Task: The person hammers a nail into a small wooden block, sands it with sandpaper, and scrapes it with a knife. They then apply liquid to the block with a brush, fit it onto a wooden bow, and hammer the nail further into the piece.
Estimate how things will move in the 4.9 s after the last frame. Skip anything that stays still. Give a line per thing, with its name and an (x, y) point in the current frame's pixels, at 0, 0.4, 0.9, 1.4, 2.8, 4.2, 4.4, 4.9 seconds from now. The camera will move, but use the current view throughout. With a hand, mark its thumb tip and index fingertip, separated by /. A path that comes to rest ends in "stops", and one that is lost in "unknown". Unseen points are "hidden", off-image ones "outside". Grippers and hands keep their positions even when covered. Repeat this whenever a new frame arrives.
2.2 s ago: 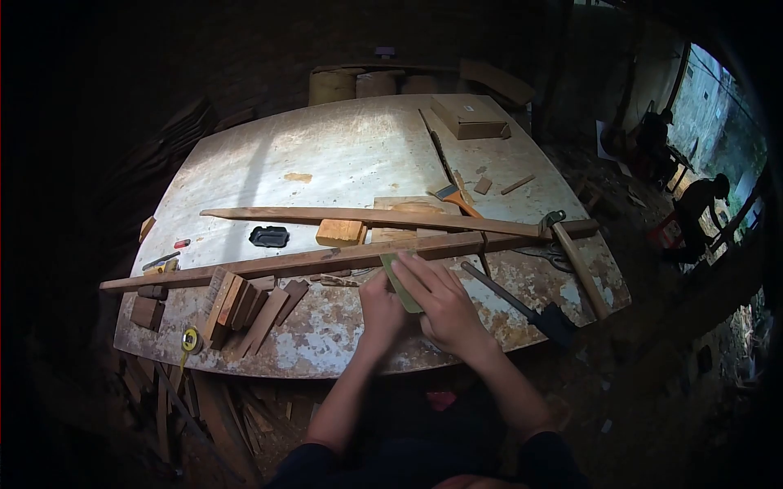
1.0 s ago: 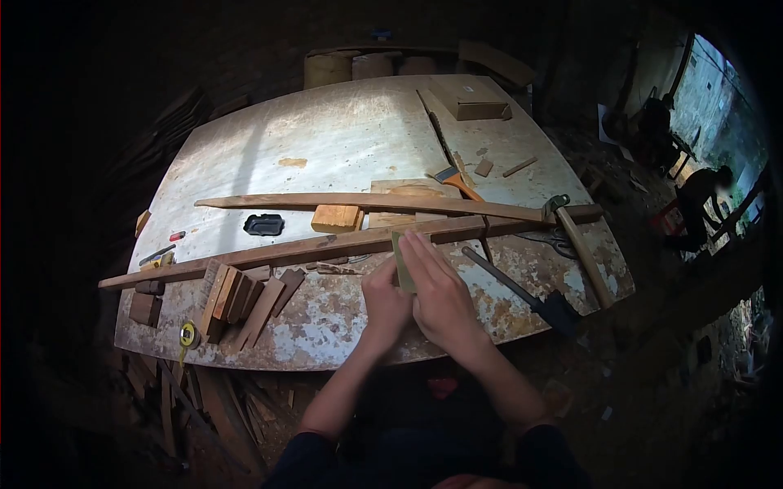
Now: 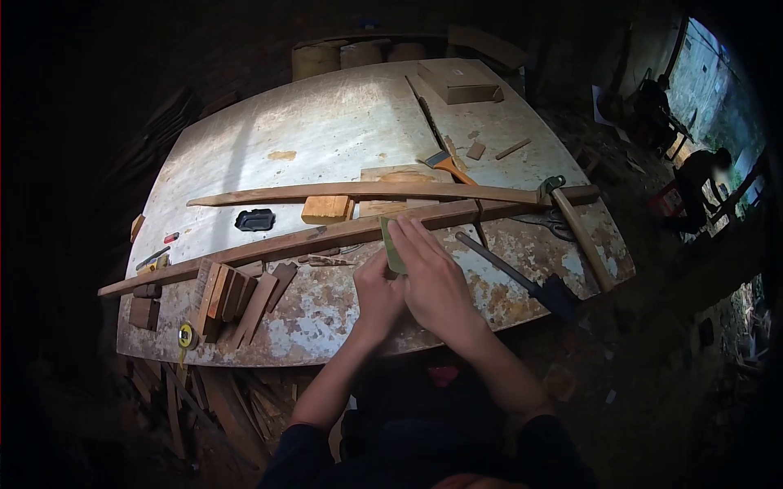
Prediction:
green sandpaper sheet: (393, 247) (385, 262) (396, 250) (387, 256) (383, 260) (391, 258) (392, 252) (467, 246)
small wooden block with nail: hidden (367, 243) hidden hidden (366, 250) hidden hidden (352, 266)
left hand: (402, 260)/(399, 247) (386, 238)/(381, 232) (398, 255)/(395, 235) (398, 254)/(391, 244) (392, 253)/(387, 245) (401, 256)/(399, 252) (407, 261)/(402, 259) (364, 256)/(361, 242)
right hand: (409, 271)/(397, 227) (410, 280)/(392, 233) (414, 267)/(394, 223) (403, 278)/(388, 233) (406, 273)/(384, 233) (415, 273)/(394, 228) (415, 270)/(396, 228) (469, 257)/(463, 234)

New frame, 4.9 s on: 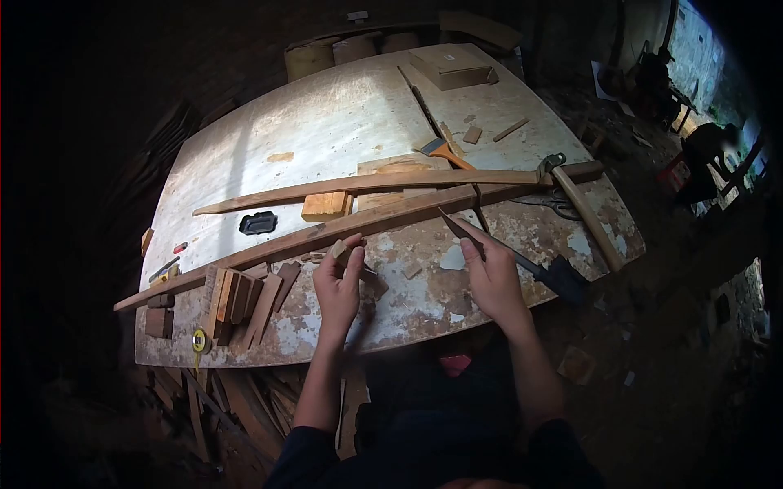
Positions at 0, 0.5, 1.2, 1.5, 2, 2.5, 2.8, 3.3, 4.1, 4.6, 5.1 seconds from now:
green sandpaper sheet: (461, 232) (488, 261) (399, 272) (399, 275) (395, 278) (392, 279) (396, 272) (402, 271) (418, 284) (417, 282) (428, 284)
small wooden block with nail: (349, 260) (334, 308) (378, 291) (399, 283) (398, 287) (396, 291) hidden hidden (409, 287) stops
left hand: (359, 250)/(357, 236) (328, 314)/(317, 293) (400, 307)/(394, 294) (402, 292)/(389, 284) (402, 298)/(392, 291) (398, 301)/(389, 288) (409, 313)/(403, 297) (415, 318)/(411, 294) (415, 300)/(408, 281) (417, 298)/(408, 279) (421, 291)/(410, 273)
right hand: (463, 244)/(456, 220) (490, 265)/(485, 259) (411, 303)/(417, 262) (415, 305)/(420, 266) (416, 307)/(419, 267) (413, 305)/(410, 271) (414, 304)/(415, 267) (418, 296)/(417, 265) (425, 306)/(425, 276) (433, 307)/(430, 276) (437, 305)/(434, 276)

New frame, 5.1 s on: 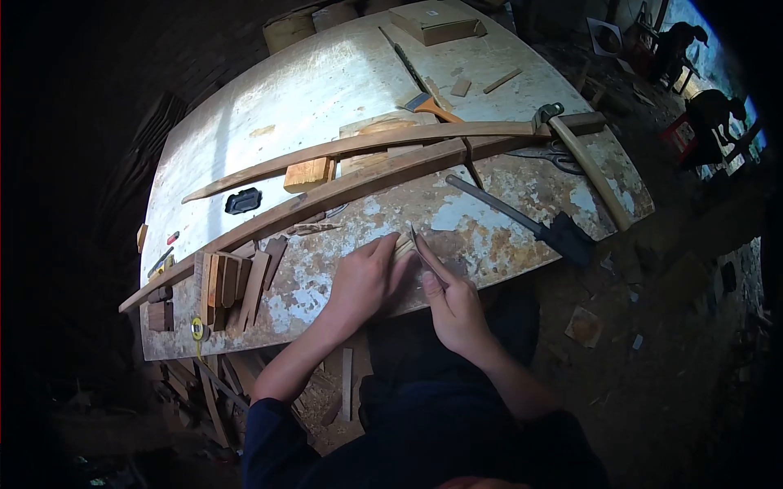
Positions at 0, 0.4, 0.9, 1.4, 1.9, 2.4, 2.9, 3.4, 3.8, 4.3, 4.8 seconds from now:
green sandpaper sheet: (420, 248) (408, 236) (416, 241) (511, 243) (373, 197) (362, 227) stops
small wooden block with nail: (400, 251) (403, 254) (405, 253) (390, 241) (400, 247) (404, 242) (404, 242) (404, 242) (404, 242) (406, 234) (410, 212)
orange-handled paintbrush: (427, 105) (427, 105) (427, 105) (427, 105) (427, 105) (440, 107) (438, 106) (441, 104) (442, 94) (384, 177) (435, 166)
left hand: (408, 257)/(396, 238) (412, 266)/(403, 249) (411, 258)/(402, 241) (380, 248)/(371, 231) (376, 276)/(369, 261) (383, 278)/(363, 258) (383, 279)/(369, 263) (384, 279)/(370, 267) (383, 279)/(370, 267) (384, 269)/(368, 253) (399, 228)/(386, 208)
right hand: (425, 272)/(421, 240) (418, 262)/(416, 229) (429, 269)/(422, 238) (514, 252)/(503, 241) (374, 179)/(376, 141) (438, 122)/(459, 109) (435, 124)/(460, 105) (438, 119)/(458, 103) (445, 91)/(457, 84) (405, 163)/(405, 156) (456, 161)/(456, 156)

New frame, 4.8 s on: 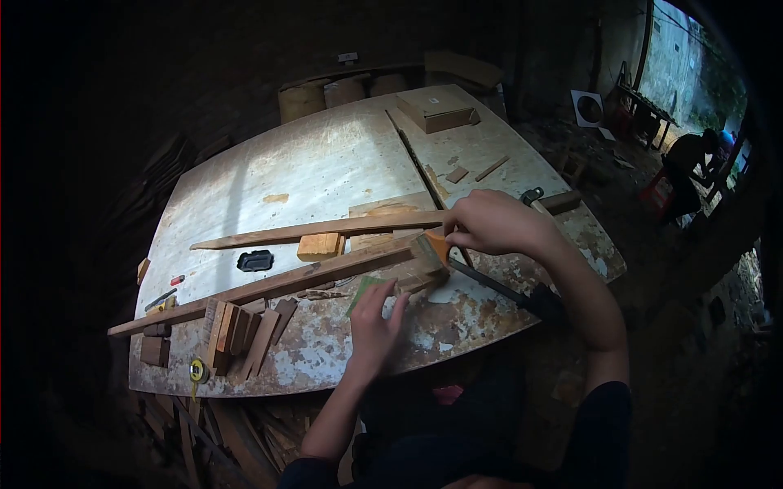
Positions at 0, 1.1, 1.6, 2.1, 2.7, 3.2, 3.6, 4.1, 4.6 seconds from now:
small wooden block with nail: (414, 285) (415, 285) (411, 294) (399, 295) (403, 293) (408, 290) (397, 300) (385, 279) (430, 238)
orange-handled paintbrush: (437, 248) (460, 252) (447, 258) (429, 278) (435, 268) (441, 263) (423, 283) (421, 243) (458, 193)
left hand: (404, 297)/(395, 281) (399, 298)/(390, 290) (403, 301)/(396, 299) (390, 300)/(390, 300) (395, 307)/(392, 306) (389, 311)/(387, 312) (387, 312)/(385, 312) (385, 286)/(374, 273) (434, 248)/(427, 232)
right hand: (454, 244)/(453, 240) (465, 251)/(465, 245) (453, 267)/(450, 262) (446, 272)/(441, 267) (442, 275)/(440, 270) (450, 271)/(448, 267) (444, 277)/(439, 271) (456, 245)/(453, 237) (448, 158)/(456, 172)

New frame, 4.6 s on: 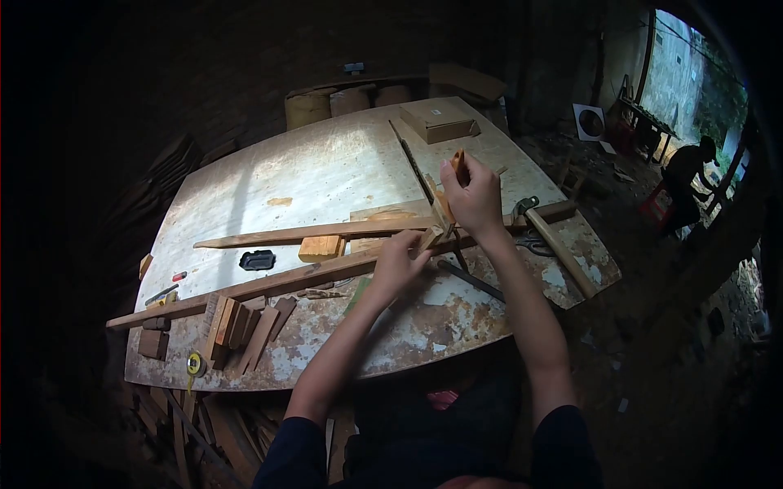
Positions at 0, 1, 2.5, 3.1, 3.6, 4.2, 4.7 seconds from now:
small wooden block with nail: (427, 242) (408, 241) (406, 242) (398, 245) (352, 252) (347, 256) (316, 252)
orange-handled paintbrush: (451, 196) (433, 176) (400, 183) (401, 193) (349, 204) (340, 216) (329, 234)
left hand: (430, 251)/(423, 236) (416, 249)/(410, 238) (410, 249)/(407, 239) (403, 242)/(399, 235) (319, 233)/(353, 235) (312, 234)/(343, 232) (284, 241)/(313, 231)
right hand: (443, 163)/(451, 177) (414, 145)/(426, 158) (402, 153)/(412, 162) (408, 149)/(412, 156) (353, 193)/(355, 195) (335, 204)/(338, 203) (326, 228)/(332, 229)

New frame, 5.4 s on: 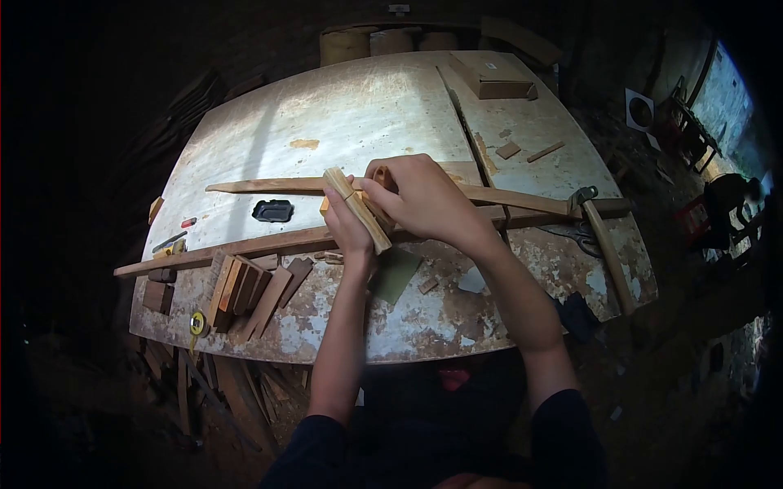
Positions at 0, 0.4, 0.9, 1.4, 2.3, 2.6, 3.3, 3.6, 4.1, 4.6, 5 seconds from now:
small wooden block with nail: (357, 210) (363, 211) (385, 222) (380, 216) (386, 224) (388, 224) (360, 217) (363, 218) (356, 216) (375, 218) (388, 221)
orange-handled paintbrush: (380, 202) (373, 206) (378, 174) (383, 189) (386, 166) (391, 163) (381, 203) (374, 193) (374, 200) (387, 192) (389, 167)
left hand: (323, 188)/(352, 180) (325, 189)/(363, 181) (344, 188)/(381, 182) (337, 191)/(381, 183) (339, 193)/(382, 195) (348, 190)/(391, 200) (320, 198)/(352, 182) (323, 199)/(357, 182) (318, 196)/(355, 180) (337, 191)/(377, 184) (356, 187)/(394, 194)
right hand: (365, 183)/(371, 184) (366, 178)/(372, 179) (370, 184)/(371, 170) (375, 206)/(374, 189) (372, 194)/(374, 179) (377, 185)/(382, 177) (375, 217)/(392, 219) (360, 203)/(367, 204) (364, 212)/(379, 214) (372, 201)/(377, 191) (373, 184)/(381, 172)

